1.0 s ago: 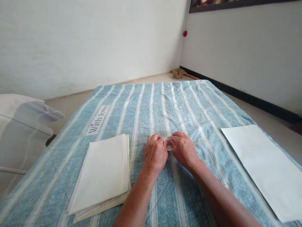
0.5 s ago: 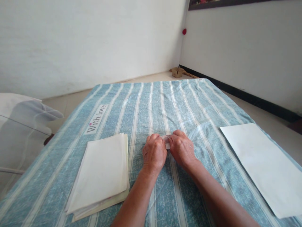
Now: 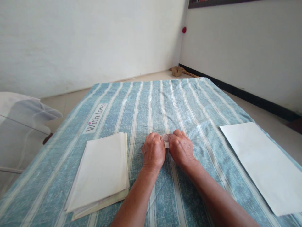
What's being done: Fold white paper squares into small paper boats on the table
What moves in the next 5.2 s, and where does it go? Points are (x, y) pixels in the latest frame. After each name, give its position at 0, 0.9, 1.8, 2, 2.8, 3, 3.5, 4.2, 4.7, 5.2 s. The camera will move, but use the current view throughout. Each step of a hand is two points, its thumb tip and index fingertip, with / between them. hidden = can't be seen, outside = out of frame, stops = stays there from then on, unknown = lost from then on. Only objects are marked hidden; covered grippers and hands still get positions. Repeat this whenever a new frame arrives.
left hand: (160, 139)/(162, 142) (160, 141)/(162, 139) (159, 141)/(161, 140) (163, 145)/(165, 136) (161, 147)/(164, 150) (161, 145)/(163, 150) (163, 147)/(164, 142) (160, 139)/(160, 141) (160, 139)/(160, 141) (163, 140)/(162, 141)
right hand: (172, 138)/(170, 143) (174, 136)/(170, 136) (176, 135)/(172, 134) (175, 135)/(171, 133) (177, 140)/(175, 144) (175, 139)/(177, 145) (174, 141)/(172, 141) (176, 133)/(174, 136) (175, 134)/(173, 138) (175, 133)/(173, 135)

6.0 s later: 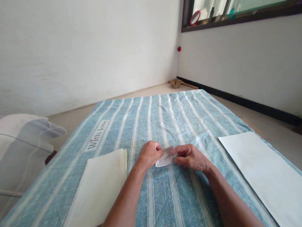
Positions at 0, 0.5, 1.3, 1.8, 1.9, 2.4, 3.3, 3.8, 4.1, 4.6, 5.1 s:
small folded white paper: (166, 158) (164, 157) (165, 155) (165, 154) (164, 155) (165, 154) (166, 157) (165, 157) (166, 156) (163, 152) (163, 153)
left hand: (162, 153)/(162, 155) (162, 154)/(161, 156) (161, 152)/(165, 147) (163, 151)/(166, 142) (162, 150)/(163, 140) (157, 156)/(156, 160) (159, 152)/(161, 155) (159, 153)/(162, 157) (159, 153)/(162, 156) (156, 153)/(159, 150) (156, 159)/(160, 159)
right hand: (175, 161)/(172, 158) (172, 164)/(167, 165) (170, 161)/(168, 165) (168, 160)/(170, 166) (168, 162)/(168, 165) (178, 144)/(176, 145) (167, 150)/(165, 151) (168, 150)/(169, 155) (169, 150)/(169, 155) (169, 152)/(164, 149) (169, 156)/(169, 160)

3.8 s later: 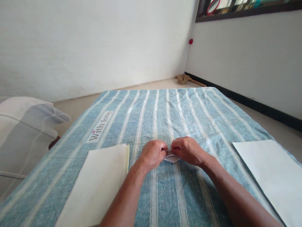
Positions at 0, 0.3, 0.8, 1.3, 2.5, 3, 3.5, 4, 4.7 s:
small folded white paper: (171, 157) (172, 156) (170, 152) (169, 153) (170, 151) (168, 153) (166, 154) (167, 153) (166, 151)
left hand: (165, 152)/(167, 156) (164, 152)/(167, 156) (162, 152)/(166, 149) (161, 158)/(166, 159) (166, 155)/(165, 141) (168, 157)/(169, 157) (168, 157)/(168, 159) (165, 150)/(167, 156) (167, 155)/(167, 156)
right hand: (175, 150)/(175, 155) (175, 150)/(175, 156) (177, 153)/(171, 149) (176, 157)/(175, 161) (175, 155)/(176, 157) (172, 156)/(174, 159) (171, 155)/(174, 163) (171, 154)/(179, 162) (170, 154)/(173, 161)

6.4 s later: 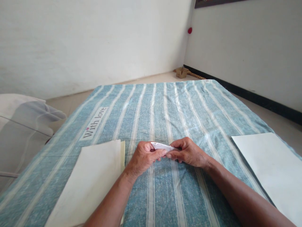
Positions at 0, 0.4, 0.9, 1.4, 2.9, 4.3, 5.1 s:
small folded white paper: (164, 148) (165, 148) (167, 150) (168, 148) (165, 146) (156, 145) (159, 149)
left hand: (166, 151)/(166, 153) (166, 152)/(166, 154) (167, 152)/(166, 155) (168, 150)/(166, 153) (160, 145)/(157, 150) (155, 139)/(155, 140) (154, 141)/(150, 134)
right hand: (166, 156)/(172, 160) (167, 157)/(174, 161) (169, 161)/(175, 162) (171, 159)/(179, 160) (171, 154)/(182, 156) (164, 157)/(162, 150) (165, 152)/(169, 163)

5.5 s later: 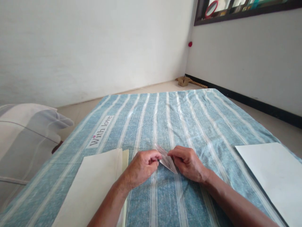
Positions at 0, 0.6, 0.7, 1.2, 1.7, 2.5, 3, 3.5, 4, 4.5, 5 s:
small folded white paper: (166, 160) (168, 160) (168, 160) (167, 159) (166, 159) (165, 159) (167, 160) (165, 152) (162, 147) (169, 149) (170, 152)
left hand: (158, 163)/(163, 166) (159, 161)/(165, 164) (160, 161)/(165, 164) (158, 160)/(163, 166) (157, 161)/(161, 168) (157, 161)/(161, 168) (157, 160)/(162, 157) (158, 157)/(158, 159) (159, 151)/(156, 155) (166, 154)/(164, 150) (168, 156)/(170, 151)
right hand: (175, 157)/(166, 158) (172, 156)/(166, 162) (172, 157)/(166, 162) (169, 159)/(165, 161) (169, 160)/(165, 160) (168, 159)/(166, 159) (168, 158)/(167, 159) (174, 152)/(168, 151) (169, 155)/(168, 149) (170, 152)/(171, 155) (171, 153)/(172, 157)

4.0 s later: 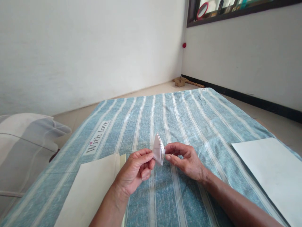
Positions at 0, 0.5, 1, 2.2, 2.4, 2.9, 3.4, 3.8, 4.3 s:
small folded white paper: (159, 150) (166, 152) (167, 154) (167, 156) (166, 155) (162, 146) (152, 136) (152, 132) (152, 138)
left hand: (156, 155)/(153, 159) (163, 157)/(161, 153) (164, 159)/(167, 153) (161, 160)/(165, 164) (160, 159)/(164, 164) (157, 156)/(162, 161) (149, 148)/(155, 153) (151, 141)/(156, 148) (146, 141)/(150, 149)
right hand: (166, 158)/(164, 151) (166, 154)/(168, 157) (168, 156)/(168, 160) (166, 159)/(167, 162) (165, 157)/(167, 160) (163, 156)/(164, 157) (156, 147)/(153, 143) (159, 141)/(157, 146) (158, 141)/(157, 147)

